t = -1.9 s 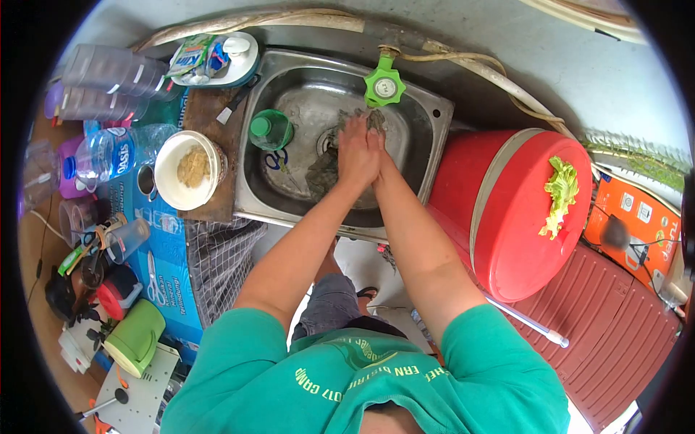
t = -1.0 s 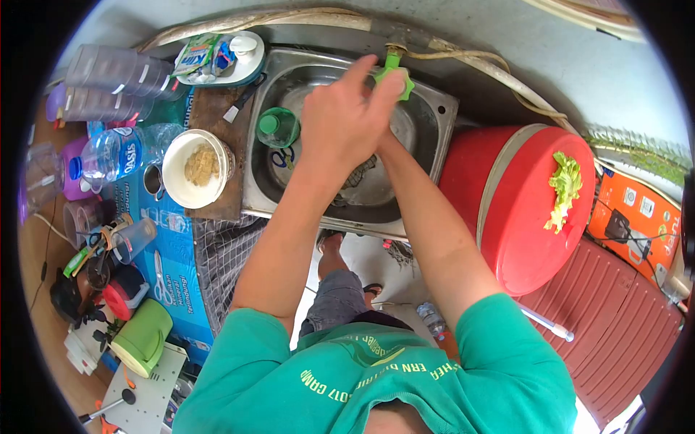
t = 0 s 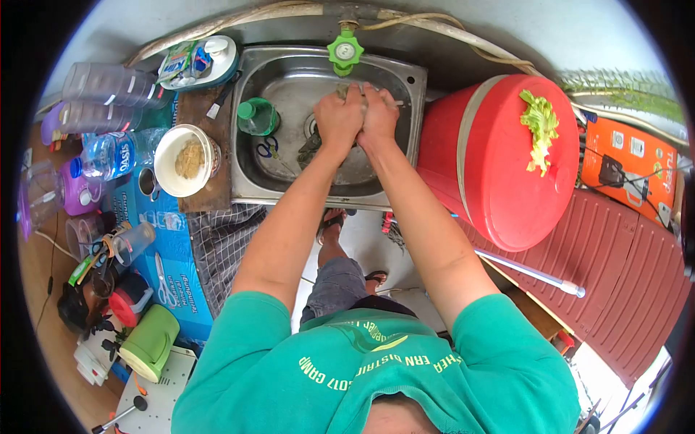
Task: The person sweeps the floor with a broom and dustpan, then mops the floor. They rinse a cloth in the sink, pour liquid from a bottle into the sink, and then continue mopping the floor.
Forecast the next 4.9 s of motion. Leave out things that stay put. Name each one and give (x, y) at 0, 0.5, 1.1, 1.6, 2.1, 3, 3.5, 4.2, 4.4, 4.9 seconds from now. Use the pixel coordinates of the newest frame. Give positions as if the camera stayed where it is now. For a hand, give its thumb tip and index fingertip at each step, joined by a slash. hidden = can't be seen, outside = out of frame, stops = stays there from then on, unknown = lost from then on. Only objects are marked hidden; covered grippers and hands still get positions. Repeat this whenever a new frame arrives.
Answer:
light gray-green cloth: (347, 93) (360, 111) (387, 96) (373, 104) (359, 113) (303, 128) (328, 125) (328, 90) (318, 90) (332, 98)
tan scrubbing pad: (189, 158) (189, 158) (189, 158) hidden hidden (265, 118) (177, 143) hidden hidden hidden
left hand: (355, 83)/(355, 97) (372, 109)/(364, 100) (378, 76)/(363, 89) (388, 100)/(371, 98) (347, 82)/(328, 76) (263, 121)/(273, 107) (184, 142)/(178, 129) (361, 45)/(338, 51) (315, 62)/(316, 73) (327, 79)/(329, 79)
right hand: (362, 84)/(365, 94) (369, 74)/(377, 86) (389, 65)/(384, 69) (369, 67)/(357, 65) (374, 63)/(352, 67) (310, 113)/(305, 101) (338, 93)/(333, 95) (334, 72)/(335, 73) (334, 72)/(334, 69) (371, 94)/(365, 94)

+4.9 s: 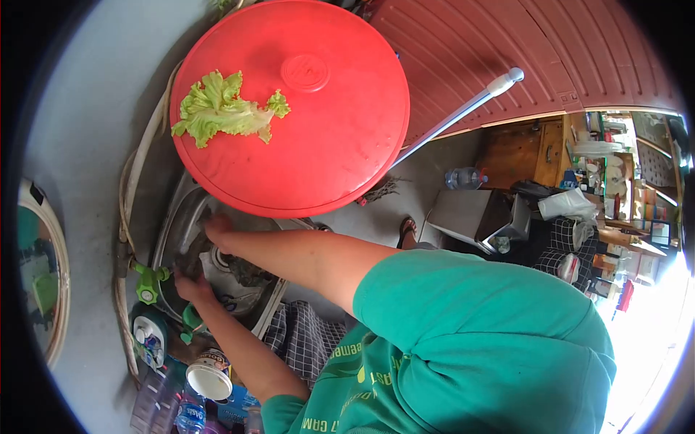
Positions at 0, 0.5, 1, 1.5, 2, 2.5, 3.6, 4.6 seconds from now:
light gray-green cloth: (195, 256) (195, 241) (188, 273) (179, 265) (196, 293) (181, 310) (171, 323) hidden
left hand: (179, 259)/(181, 251) (195, 244)/(191, 239) (184, 278)/(176, 272) (153, 291)/(144, 279) (184, 271)/(190, 259) (175, 284)/(184, 297) (158, 304)/(170, 311) (213, 319)/(207, 320)
right hand: (200, 221)/(201, 222) (198, 237)/(194, 249) (176, 264)/(183, 264) (187, 268)/(182, 255) (194, 293)/(196, 288) (166, 273)/(170, 274) (153, 256)/(156, 277) (172, 297)/(180, 310)

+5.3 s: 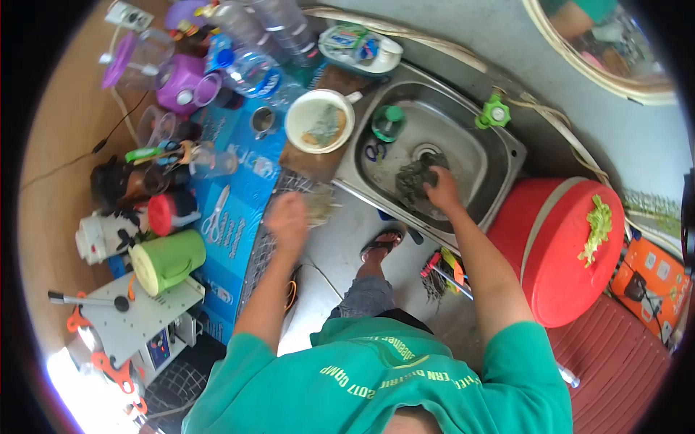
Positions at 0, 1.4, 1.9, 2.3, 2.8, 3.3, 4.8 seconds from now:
light gray-green cloth: (316, 206) (332, 207) hidden hidden hidden hidden hidden
dark checked cloth: (418, 178) (444, 128) (441, 149) (441, 149) (441, 149) (441, 149) hidden
green tap knob: (496, 113) (496, 113) (496, 113) (495, 107) outside hidden hidden
string mop with red clamp: (465, 291) (465, 291) (465, 291) (518, 329) (524, 375) (493, 405) (476, 356)
left hand: (297, 197)/(296, 197) (454, 125)/(457, 129) (465, 101)/(462, 115) (508, 118)/(490, 112) outside outside (472, 360)/(479, 355)
right hand: (426, 179)/(431, 166) (477, 146)/(478, 142) (499, 308)/(497, 303) (530, 339)/(518, 340) (527, 393)/(523, 390) (495, 410)/(497, 407) (394, 424)/(392, 421)

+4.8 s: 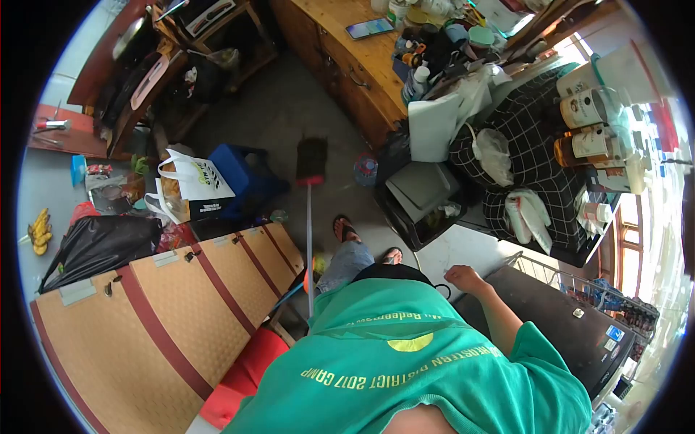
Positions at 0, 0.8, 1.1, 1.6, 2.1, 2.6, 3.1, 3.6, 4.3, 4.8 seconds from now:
string mop with red clamp: (309, 244) (269, 105) (273, 123) (293, 206) (306, 148) (302, 187) (293, 226) (255, 131) (277, 197) (259, 124)
left hand: (314, 321)/(305, 307) (273, 143)/(266, 131) (265, 194)/(263, 173) (281, 309)/(274, 292) (297, 219)/(293, 206) (277, 266)/(274, 254) (292, 326)/(283, 314) (267, 178)/(262, 170) (287, 298)/(275, 286) (296, 157)/(283, 152)
right hand: (445, 278)/(446, 275) (364, 204)/(367, 206) (289, 164)/(284, 152) (296, 244)/(295, 244) (312, 177)/(310, 176) (305, 218)/(303, 218) (302, 264)/(300, 263) (264, 149)/(259, 148) (289, 267)/(286, 268) (280, 157)/(283, 152)

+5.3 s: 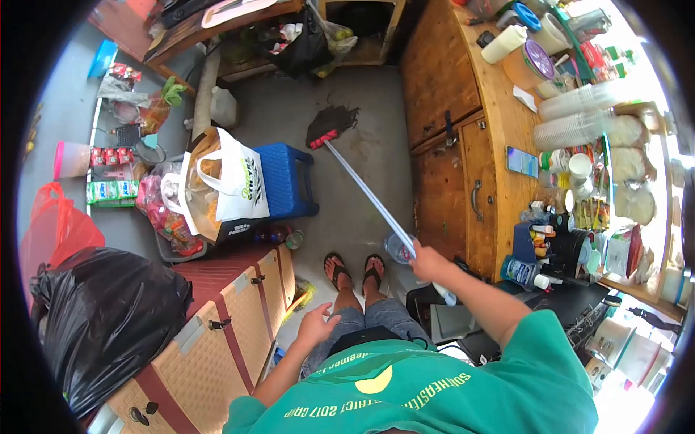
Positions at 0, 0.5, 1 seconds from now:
string mop with red clamp: (376, 202) (313, 164) (335, 170)
left hand: (339, 315)/(330, 300) (339, 294)/(332, 279) (318, 257)/(311, 240)
right hand: (412, 259)/(416, 242) (346, 196)/(348, 188) (373, 209)/(377, 203)

